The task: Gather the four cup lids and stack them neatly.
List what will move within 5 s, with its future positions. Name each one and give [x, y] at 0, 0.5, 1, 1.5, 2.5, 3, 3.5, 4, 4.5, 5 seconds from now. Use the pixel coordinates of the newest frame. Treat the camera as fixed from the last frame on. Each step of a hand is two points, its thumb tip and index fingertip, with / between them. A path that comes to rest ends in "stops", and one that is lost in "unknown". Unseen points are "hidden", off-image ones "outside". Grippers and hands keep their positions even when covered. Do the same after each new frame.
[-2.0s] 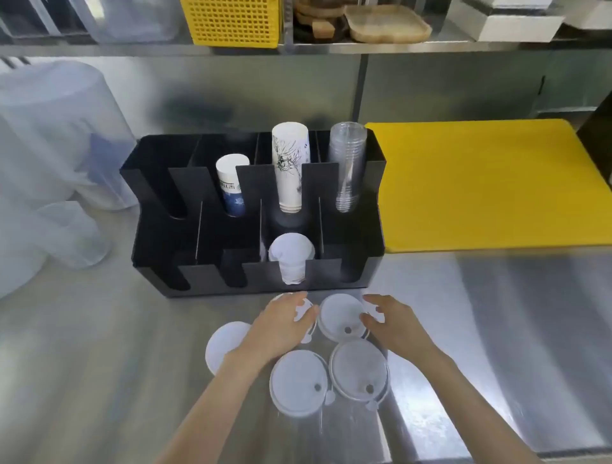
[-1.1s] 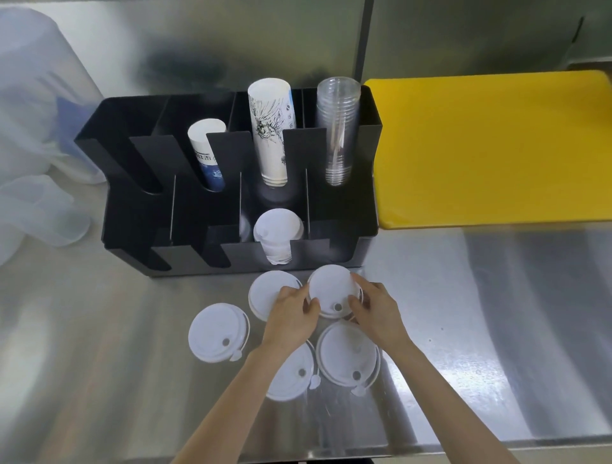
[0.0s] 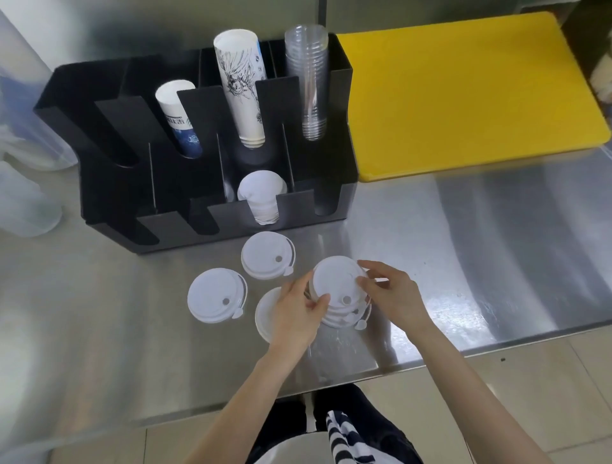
white plastic cup lid: [338, 282] [343, 294] [342, 296] [342, 297] [332, 313] [332, 313] hidden hidden hidden hidden
white plastic cup lid: [275, 314] [275, 314] [275, 314] [275, 314] [268, 308] [302, 293] [337, 296] [325, 296] [317, 295] [312, 302]
left hand: [328, 291]/[315, 266] [342, 311]/[319, 276] [344, 309]/[318, 271] [346, 309]/[321, 268] [288, 319]/[265, 269] [293, 296]/[285, 271] [321, 297]/[316, 285] [303, 290]/[304, 275] [317, 313]/[297, 267] [275, 275]/[249, 241]
right hand: [359, 275]/[354, 260] [361, 285]/[354, 272] [362, 283]/[353, 273] [356, 283]/[351, 266] [292, 294]/[289, 275] [328, 276]/[328, 266] [357, 282]/[359, 275] [343, 292]/[350, 288] [327, 295]/[330, 267] [294, 265]/[298, 242]

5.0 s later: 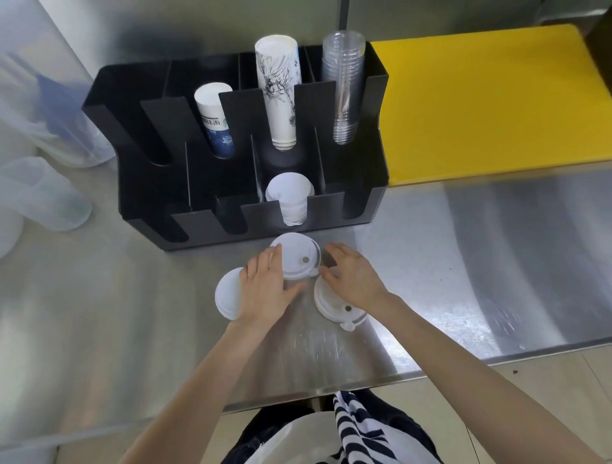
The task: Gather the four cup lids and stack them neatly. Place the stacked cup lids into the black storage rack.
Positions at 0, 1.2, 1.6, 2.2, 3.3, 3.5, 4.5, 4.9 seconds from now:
white plastic cup lid: [295, 255] [315, 273] [340, 286] [345, 296] [303, 307] [303, 307] [303, 307] hidden
white plastic cup lid: [236, 293] [236, 293] [236, 293] [236, 293] [253, 288] [248, 289] [286, 285] [324, 279]
left hand: [302, 275]/[276, 240] [300, 279]/[295, 257] [316, 286]/[318, 269] [322, 287]/[321, 269] [271, 294]/[238, 255] [260, 301]/[223, 265] [260, 283]/[265, 273] [302, 277]/[305, 263]
right hand: [322, 266]/[325, 243] [339, 260]/[339, 254] [361, 276]/[362, 270] [362, 289]/[367, 280] [272, 279]/[273, 251] [262, 285]/[263, 261] [304, 273]/[308, 264] [344, 271]/[347, 264]

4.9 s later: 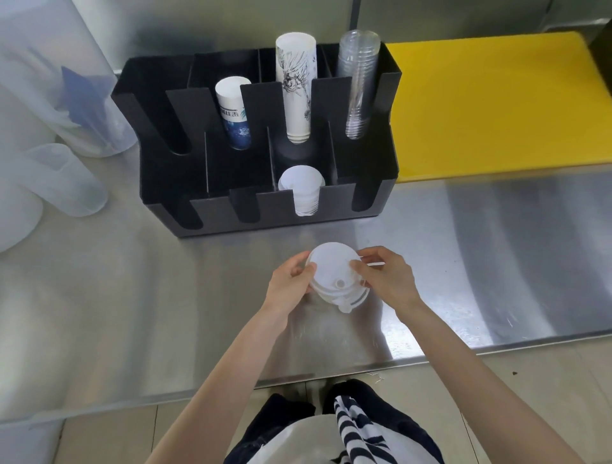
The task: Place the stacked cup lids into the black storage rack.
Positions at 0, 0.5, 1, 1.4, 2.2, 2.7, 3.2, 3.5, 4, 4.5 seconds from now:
white plastic cup lid: [334, 268] [341, 276] [336, 268] [320, 256] [308, 232] [292, 192] [297, 150] [304, 157] [304, 169] [305, 172]
left hand: [313, 264]/[316, 251] [323, 271]/[319, 263] [321, 265]/[316, 259] [302, 259]/[298, 249] [307, 248]/[277, 214] [297, 218]/[263, 172] [300, 172]/[276, 127] [306, 175]/[288, 129] [305, 181]/[294, 141] [305, 186]/[292, 153]
right hand: [353, 259]/[356, 253] [360, 269]/[364, 264] [357, 263]/[359, 261] [334, 271]/[334, 278] [319, 258]/[316, 271] [302, 220]/[297, 231] [302, 180]/[297, 188] [303, 186]/[299, 193] [301, 201]/[295, 207] [305, 200]/[298, 209]

